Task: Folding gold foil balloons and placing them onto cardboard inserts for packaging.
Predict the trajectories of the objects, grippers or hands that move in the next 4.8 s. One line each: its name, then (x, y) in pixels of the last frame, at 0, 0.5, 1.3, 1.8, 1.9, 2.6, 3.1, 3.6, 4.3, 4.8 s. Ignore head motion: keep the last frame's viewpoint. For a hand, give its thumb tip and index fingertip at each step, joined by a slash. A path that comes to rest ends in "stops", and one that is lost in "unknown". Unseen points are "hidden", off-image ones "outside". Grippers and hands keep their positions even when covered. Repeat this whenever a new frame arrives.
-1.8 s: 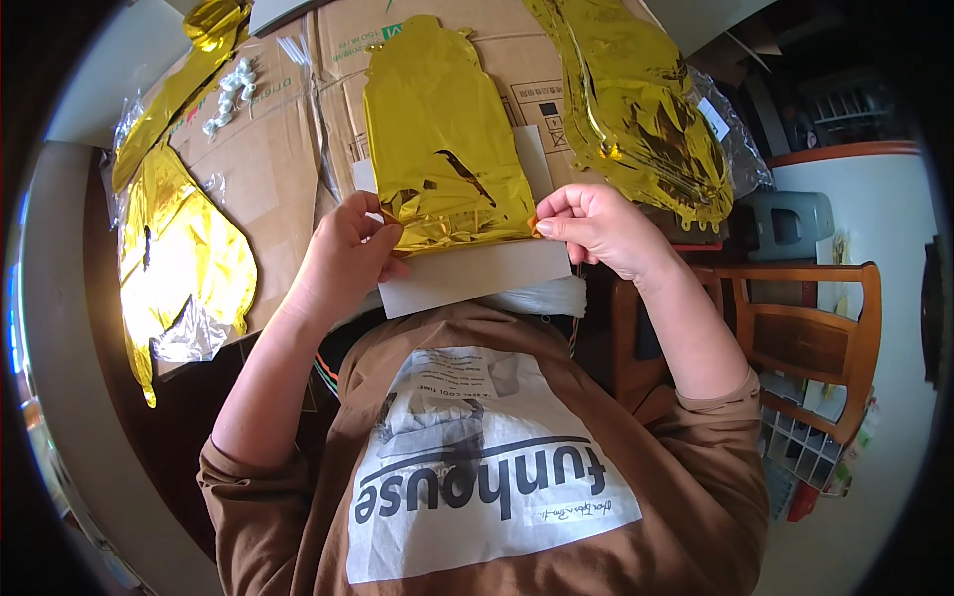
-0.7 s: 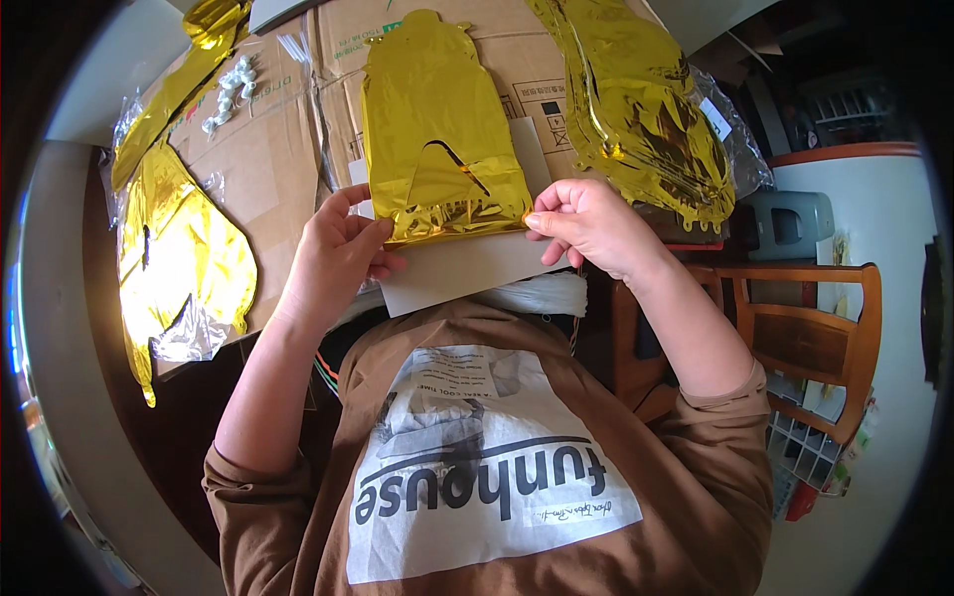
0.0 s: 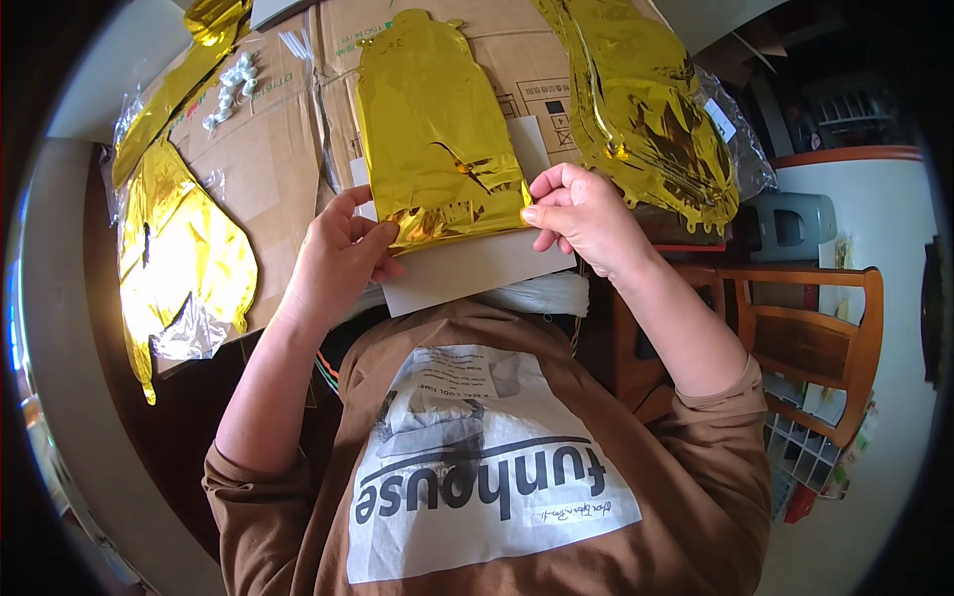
gold foil balloon: (434, 133) (432, 133) (431, 131) (439, 129) (441, 128) (448, 115) (451, 112) (450, 120) (446, 117) (432, 125)
left hand: (392, 222)/(373, 195) (392, 235)/(374, 202) (394, 224)/(364, 177) (399, 234)/(361, 169) (401, 235)/(363, 169) (441, 240)/(475, 218) (492, 236)/(526, 203) (439, 288)/(454, 235) (469, 286)/(472, 223) (463, 307)/(456, 243)
right hand: (526, 210)/(530, 198) (526, 208)/(533, 188) (531, 197)/(538, 190) (543, 201)/(547, 184) (544, 201)/(547, 181) (544, 216)/(540, 189) (543, 215)/(543, 195) (547, 212)/(543, 191) (549, 211)/(544, 188) (512, 259)/(503, 213)

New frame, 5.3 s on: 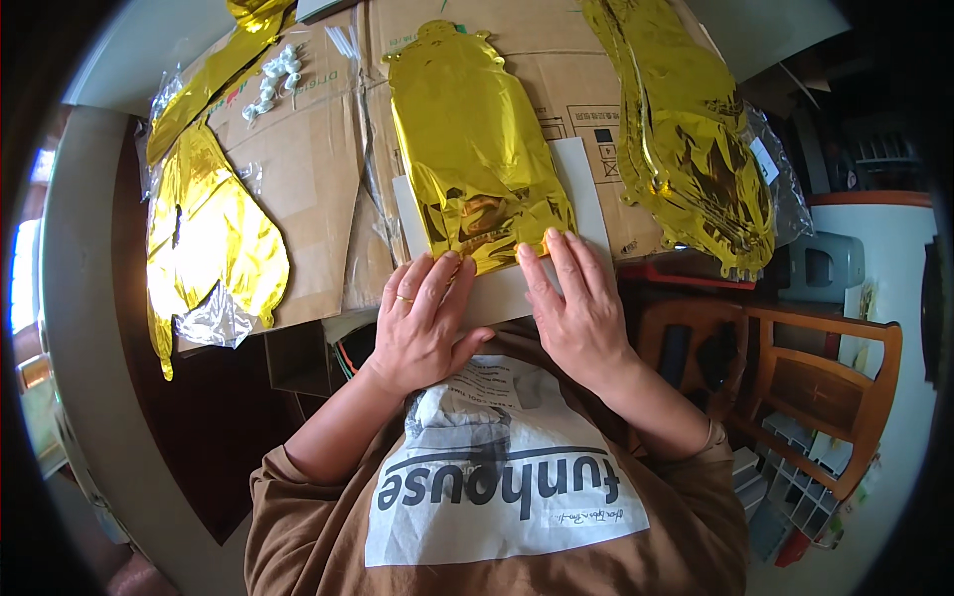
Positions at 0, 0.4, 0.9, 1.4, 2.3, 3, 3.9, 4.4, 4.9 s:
gold foil balloon: (471, 146) (475, 147) (486, 144) (496, 174) (483, 146) (476, 143) (479, 139) (497, 156) (479, 160)
left hand: (490, 329)/(472, 265) (474, 318)/(456, 258) (509, 308)/(517, 257) (514, 149)/(540, 123) (433, 219)/(437, 142) (456, 259)/(485, 201) (539, 238)/(568, 204) (486, 96)/(503, 46) (409, 320)/(410, 313)
right hand: (534, 294)/(531, 246) (535, 297)/(527, 250) (536, 294)/(534, 255) (523, 300)/(523, 251) (530, 296)/(524, 251) (486, 320)/(478, 267) (488, 320)/(480, 274) (486, 314)/(477, 268) (526, 323)/(516, 256)

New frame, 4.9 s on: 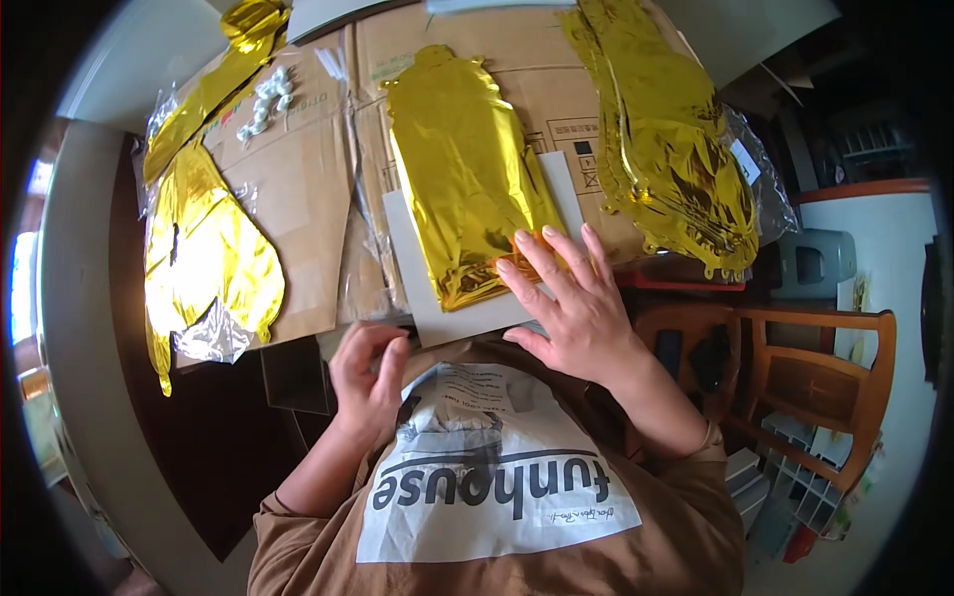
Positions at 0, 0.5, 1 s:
gold foil balloon: (464, 176) (476, 227) (471, 318)
grey cardboard insert: (477, 317) (486, 285) (482, 378)
left hand: (401, 332)/(402, 326) (435, 340)/(440, 344) (432, 357)/(430, 324)
right hand: (514, 332)/(502, 267) (574, 301)/(604, 265) (546, 372)/(540, 339)

